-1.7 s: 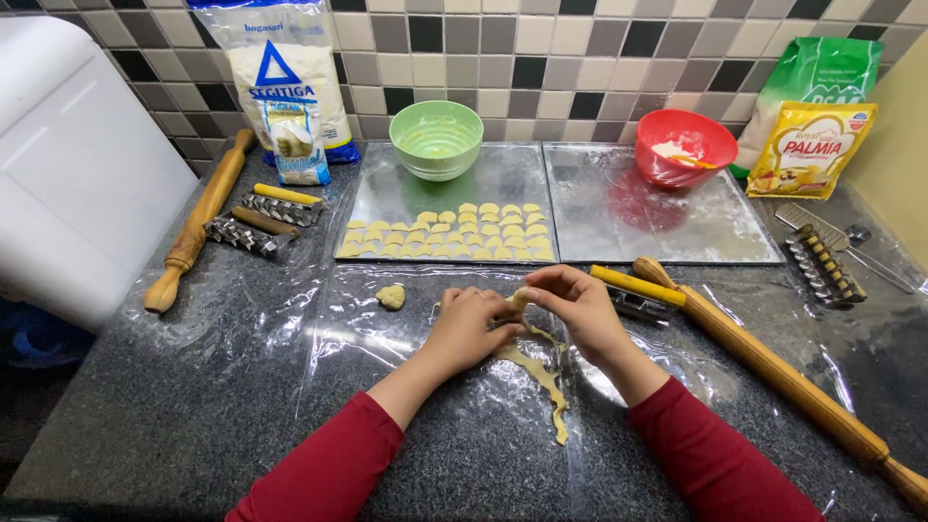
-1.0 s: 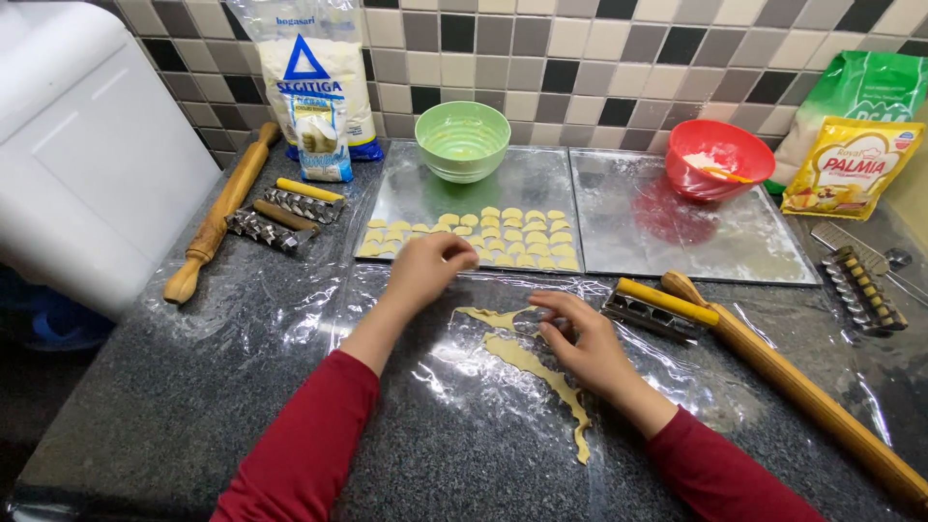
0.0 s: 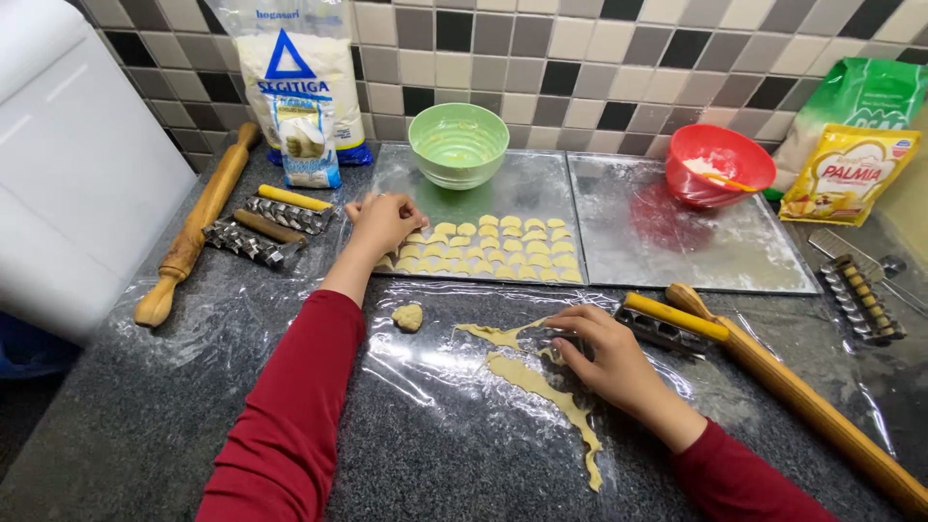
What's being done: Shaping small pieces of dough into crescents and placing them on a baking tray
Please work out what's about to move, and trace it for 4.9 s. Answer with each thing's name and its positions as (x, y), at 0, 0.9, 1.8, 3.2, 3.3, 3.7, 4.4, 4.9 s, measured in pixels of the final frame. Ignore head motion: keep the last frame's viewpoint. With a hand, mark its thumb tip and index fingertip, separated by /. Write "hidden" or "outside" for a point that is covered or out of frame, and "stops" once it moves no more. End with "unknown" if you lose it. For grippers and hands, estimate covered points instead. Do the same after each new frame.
pale dough sheet / scraps: (541, 384) (539, 384) (557, 405) (513, 333) (516, 336) (518, 315) (531, 320) hidden
small dough crescent: hidden (404, 213) (428, 233) stops
left hand: (421, 219)/(417, 217) (417, 216)/(407, 209) (520, 280)/(520, 279) (538, 393)/(532, 330) (532, 376)/(529, 343) (534, 335)/(536, 313) (532, 264)/(532, 309) (519, 265)/(563, 247)
right hand: (557, 341)/(548, 324) (536, 358)/(528, 324) (525, 404)/(524, 385) (578, 362)/(579, 355) (574, 357)/(573, 352) (553, 361)/(553, 354) (541, 346)/(542, 335) (533, 346)/(535, 283)

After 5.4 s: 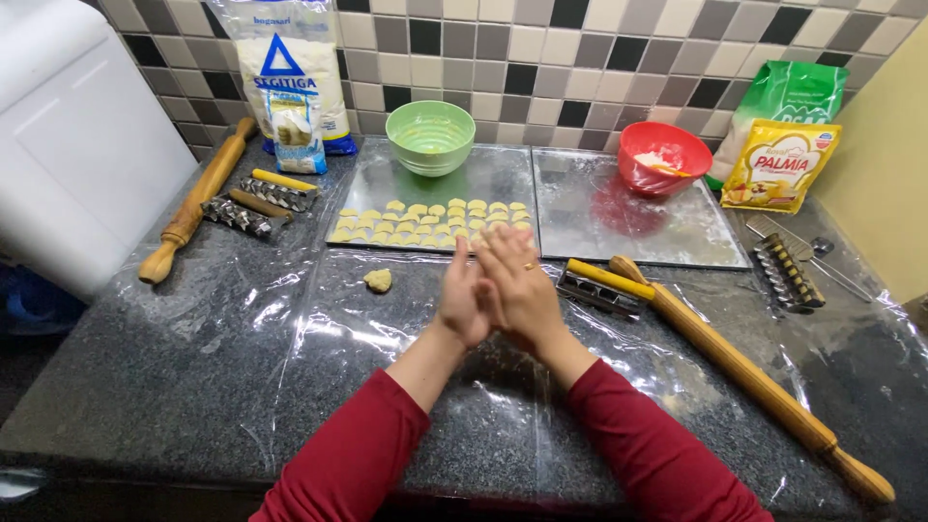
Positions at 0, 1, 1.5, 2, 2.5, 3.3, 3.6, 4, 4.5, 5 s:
pale dough sheet / scraps: hidden (530, 277) (530, 272) (526, 264) (526, 259) (510, 276) (505, 269) (513, 271) (515, 278) (503, 269)
left hand: (458, 233)/(513, 224) (436, 241)/(500, 235) (460, 240)/(506, 245) (525, 263)/(520, 265) (521, 260)/(520, 263) (509, 254)/(508, 269) (499, 248)/(505, 271) (506, 254)/(512, 268) (517, 265)/(514, 256) (499, 252)/(502, 254)
right hand: (478, 279)/(475, 244) (530, 277)/(515, 265) (526, 245)/(517, 269) (518, 263)/(521, 262) (523, 257)/(520, 262) (504, 276)/(506, 277) (512, 273)/(509, 273) (524, 263)/(514, 273) (522, 264)/(517, 263) (505, 277)/(502, 281)

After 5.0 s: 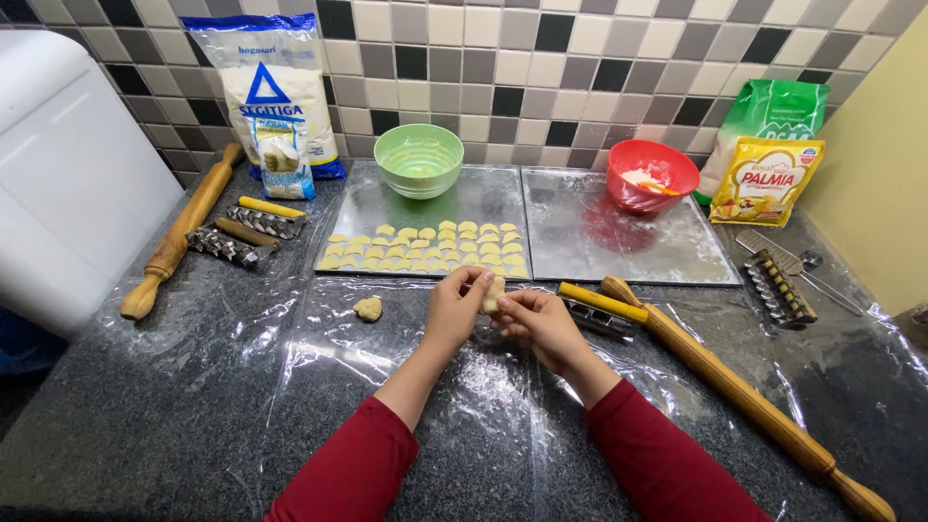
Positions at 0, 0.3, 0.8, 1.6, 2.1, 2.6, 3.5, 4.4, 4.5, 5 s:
long wooden rolling pin: (738, 389) (738, 389) (738, 389) (521, 384) (505, 383) (500, 409) (497, 387) (502, 350) (503, 350) (516, 403)
pale dough sheet / scraps: (493, 294) (488, 309) (477, 371) (468, 391) stops
left hand: (490, 275)/(493, 276) (502, 286)/(497, 294) (483, 352)/(488, 321) (439, 339)/(437, 311) (474, 394)/(455, 327) (471, 471)/(451, 360) (444, 365)/(437, 322) (472, 308)/(449, 272) (472, 310)/(450, 273) (476, 458)/(482, 371)
right hand: (496, 300)/(494, 302) (488, 310)/(486, 313) (690, 344)/(709, 317) (532, 406)/(538, 375) (513, 368)/(507, 342) (508, 412)/(508, 367) (471, 383)/(477, 344) (488, 312)/(492, 290) (487, 314)/(491, 291) (508, 412)/(500, 374)

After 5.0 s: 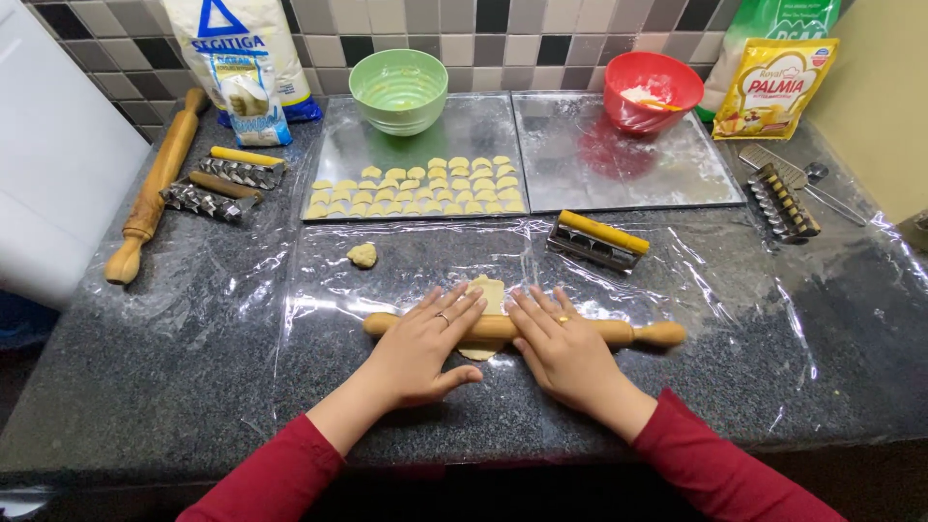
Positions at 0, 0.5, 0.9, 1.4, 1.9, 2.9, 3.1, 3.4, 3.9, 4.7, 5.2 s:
long wooden rolling pin: (522, 331) (517, 365) (512, 323) (506, 280) (766, 280) (767, 306) stops
pale dough sheet / scraps: (486, 312) (486, 312) (486, 312) (486, 312) (486, 312) (472, 318) (474, 313) (487, 258) (477, 283) stops
left hand: (485, 386)/(486, 303) (468, 454)/(476, 377) (474, 343)/(468, 286) (463, 240)/(458, 209) (484, 282)/(487, 251) (486, 278)/(488, 236) (480, 254)/(486, 236) (482, 292)/(479, 279) (459, 286)/(456, 287) (453, 286)/(441, 279) (454, 287)/(443, 279)
right hand: (515, 341)/(504, 306) (534, 400)/(506, 378) (503, 322)/(497, 283) (498, 296)/(525, 268) (740, 280)/(796, 291) (482, 290)/(482, 294) (484, 289)/(479, 290) (515, 252)/(507, 237) (506, 297)/(506, 290) (516, 297)/(526, 292) (509, 307)/(526, 293)

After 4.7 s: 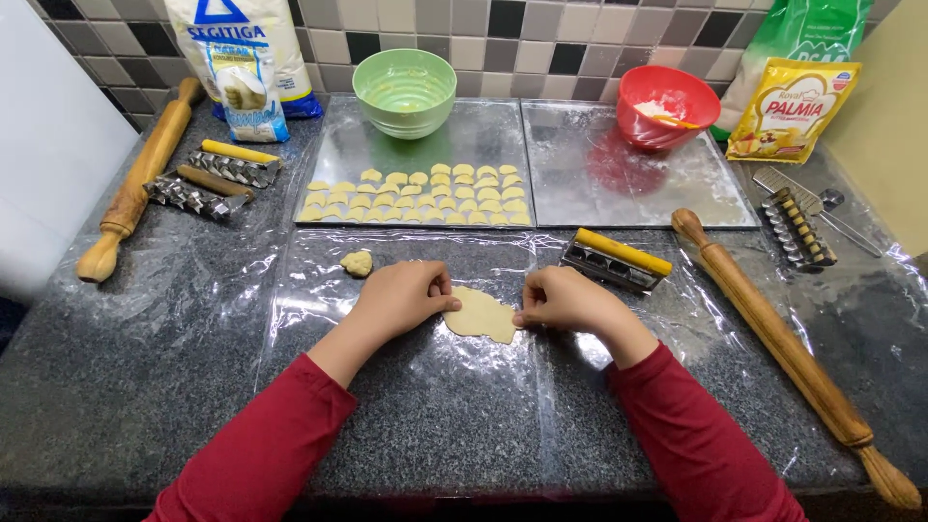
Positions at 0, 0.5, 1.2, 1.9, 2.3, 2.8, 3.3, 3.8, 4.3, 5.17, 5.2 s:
left hand: (454, 307)/(441, 298) (455, 308)/(444, 298) (456, 308)/(446, 298) (454, 308)/(444, 298) (456, 307)/(446, 298) (454, 308)/(446, 298) (456, 307)/(446, 297) (456, 308)/(446, 299) (453, 307)/(445, 297) (516, 404)/(522, 327) (516, 411)/(522, 327)
right hand: (520, 321)/(531, 316) (513, 332)/(530, 317) (507, 333)/(529, 315) (497, 330)/(527, 313) (503, 339)/(525, 313) (506, 349)/(522, 316) (512, 339)/(523, 314) (515, 324)/(522, 312) (514, 318)/(524, 304) (602, 260)/(611, 250) (602, 260)/(611, 250)

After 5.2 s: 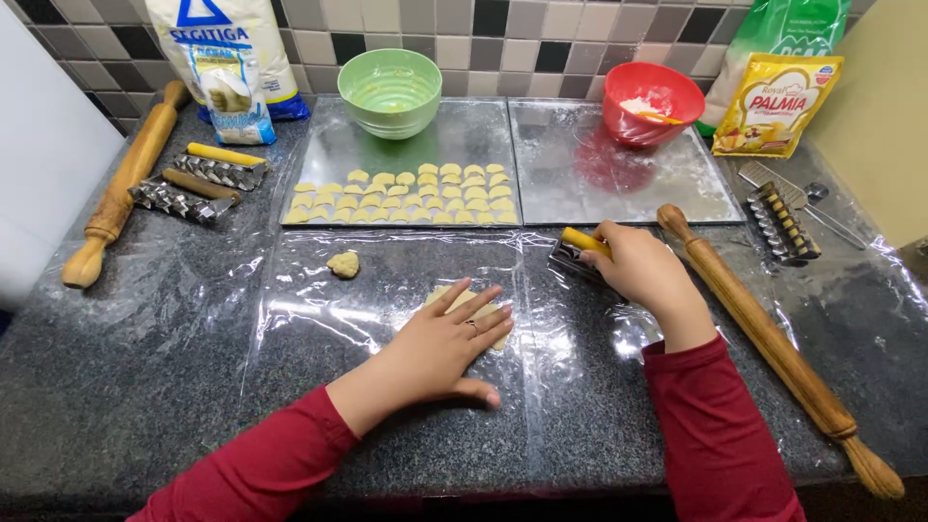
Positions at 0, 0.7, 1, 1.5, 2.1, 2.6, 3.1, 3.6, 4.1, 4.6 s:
yellow-handled metal roller cutter: (593, 255) (599, 255) (580, 283) (532, 333) (526, 336) (577, 299) (598, 298) stops
left hand: (501, 408)/(507, 325) (501, 417)/(515, 327) (495, 375)/(501, 302) (473, 320)/(482, 279) stops
right hand: (586, 257)/(595, 247) (589, 251)/(597, 237) (571, 286)/(574, 270) (523, 339)/(520, 322) (520, 342)/(522, 325) (564, 296)/(567, 278) (517, 332)/(509, 330) (509, 339)/(513, 332) (510, 347)/(514, 337) (514, 326)/(512, 318)

